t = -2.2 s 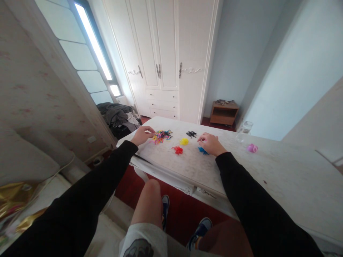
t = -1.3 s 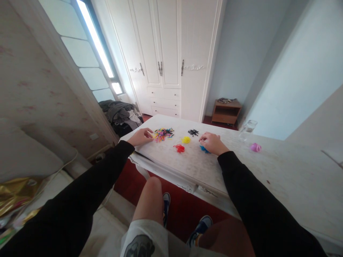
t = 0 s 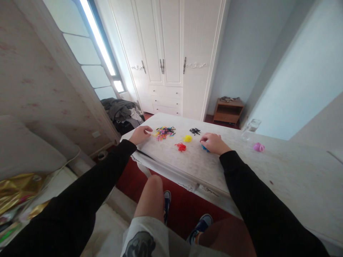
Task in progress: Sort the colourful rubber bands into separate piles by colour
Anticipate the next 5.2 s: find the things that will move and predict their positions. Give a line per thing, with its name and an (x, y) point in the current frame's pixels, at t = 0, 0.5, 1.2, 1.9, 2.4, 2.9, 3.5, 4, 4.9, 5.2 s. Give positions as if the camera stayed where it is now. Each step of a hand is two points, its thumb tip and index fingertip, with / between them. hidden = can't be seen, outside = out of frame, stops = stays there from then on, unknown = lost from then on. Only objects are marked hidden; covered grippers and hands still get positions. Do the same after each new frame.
pink rubber band: hidden hidden hidden hidden (158, 133) (202, 130) stops
left hand: (150, 135)/(152, 133) (151, 137)/(153, 136) (153, 133)/(155, 133) (158, 139)/(157, 140) (160, 135)/(159, 136) (203, 132)/(201, 132) stops
right hand: (202, 142)/(201, 144) (202, 142)/(201, 144) (202, 143)/(200, 145) (202, 142)/(201, 144) (202, 141)/(201, 143) (210, 130)/(208, 129) (209, 129)/(209, 130) (216, 134)/(214, 133) (202, 133)/(201, 132) (203, 132)/(203, 131)

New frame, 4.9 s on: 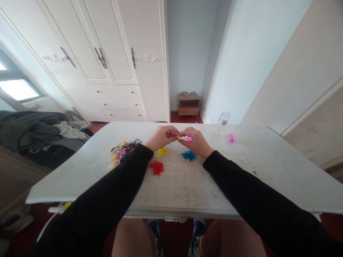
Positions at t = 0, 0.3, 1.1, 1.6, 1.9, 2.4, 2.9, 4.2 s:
pink rubber band: (178, 135) (179, 135) (179, 136) (183, 136) (183, 136) (191, 131) (192, 134) (192, 136)
left hand: (179, 137)/(178, 135) (180, 136)/(178, 137) (181, 137)/(176, 136) (168, 145)/(168, 146) (166, 145)/(167, 148) (166, 143)/(169, 147) (173, 138)/(170, 144) (173, 137)/(170, 144)
right hand: (179, 139)/(177, 139) (180, 138)/(178, 137) (180, 136)/(180, 138) (183, 136)/(184, 138) (183, 136)/(184, 138) (191, 131)/(191, 134) (193, 134)/(192, 136) (192, 134)/(192, 137)

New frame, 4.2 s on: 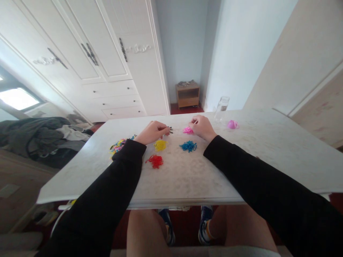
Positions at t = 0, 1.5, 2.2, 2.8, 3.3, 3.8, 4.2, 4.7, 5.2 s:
yellow rubber band: hidden hidden hidden hidden hidden hidden (115, 162) (106, 157) (122, 161)
left hand: (170, 129)/(168, 136) (154, 109)/(155, 118) (110, 148)/(109, 146) (104, 148)/(102, 150) (101, 146)/(100, 147) (113, 160)/(112, 159) (119, 163)/(119, 163) (106, 155)/(106, 157) (122, 160)/(124, 163)
right hand: (190, 124)/(190, 127) (190, 117)/(191, 121) (191, 118)/(193, 121) (191, 120)/(192, 122) (190, 121)/(192, 123) (190, 123)/(191, 123) (189, 124)/(190, 124) (190, 123)/(191, 123) (185, 125)/(186, 124)

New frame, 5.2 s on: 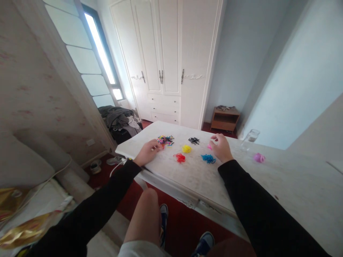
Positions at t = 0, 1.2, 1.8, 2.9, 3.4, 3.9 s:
yellow rubber band: (161, 147) (173, 151) (175, 153) (185, 146) (184, 147) hidden
left hand: (162, 147)/(162, 149) (174, 152)/(172, 152) (176, 154)/(173, 153) (185, 147)/(185, 147) (184, 148)/(184, 146) (180, 144)/(182, 144)
right hand: (212, 141)/(212, 140) (190, 153)/(187, 151) (180, 169)/(173, 159) (202, 144)/(198, 143) stops

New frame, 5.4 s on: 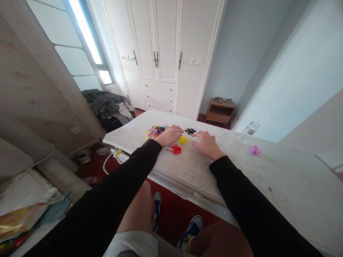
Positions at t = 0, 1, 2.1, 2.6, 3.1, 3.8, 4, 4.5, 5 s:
left hand: (182, 134)/(185, 135) (181, 139)/(179, 146) (180, 135)/(176, 142) (179, 135)/(177, 143) (179, 135)/(177, 142) (154, 131)/(156, 130) (154, 131)/(155, 131) (153, 131)/(155, 132) (156, 128)/(156, 130)
right hand: (193, 141)/(192, 137) (194, 142)/(194, 141) (194, 143)/(193, 143) (190, 147)/(188, 149) (189, 149)/(185, 147) (196, 141)/(194, 141) (196, 142)/(194, 142) (195, 144)/(193, 144) (194, 145)/(193, 145)

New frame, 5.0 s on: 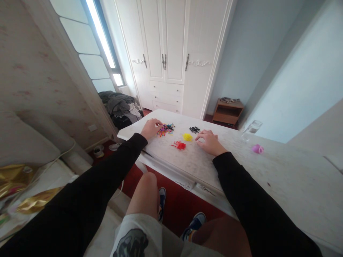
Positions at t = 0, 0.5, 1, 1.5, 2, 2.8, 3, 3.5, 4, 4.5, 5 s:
red rubber band: hidden hidden hidden hidden hidden hidden hidden (162, 135) (163, 132) (176, 142) (176, 145)
left hand: (163, 126)/(162, 127) (166, 127)/(165, 128) (165, 124)/(163, 126) (165, 127)/(162, 127) (162, 126)/(161, 126) (160, 127)/(158, 128) (162, 131)/(160, 131) (161, 137)/(163, 136) (164, 131)/(163, 132) (177, 142)/(177, 143) (173, 146)/(175, 146)

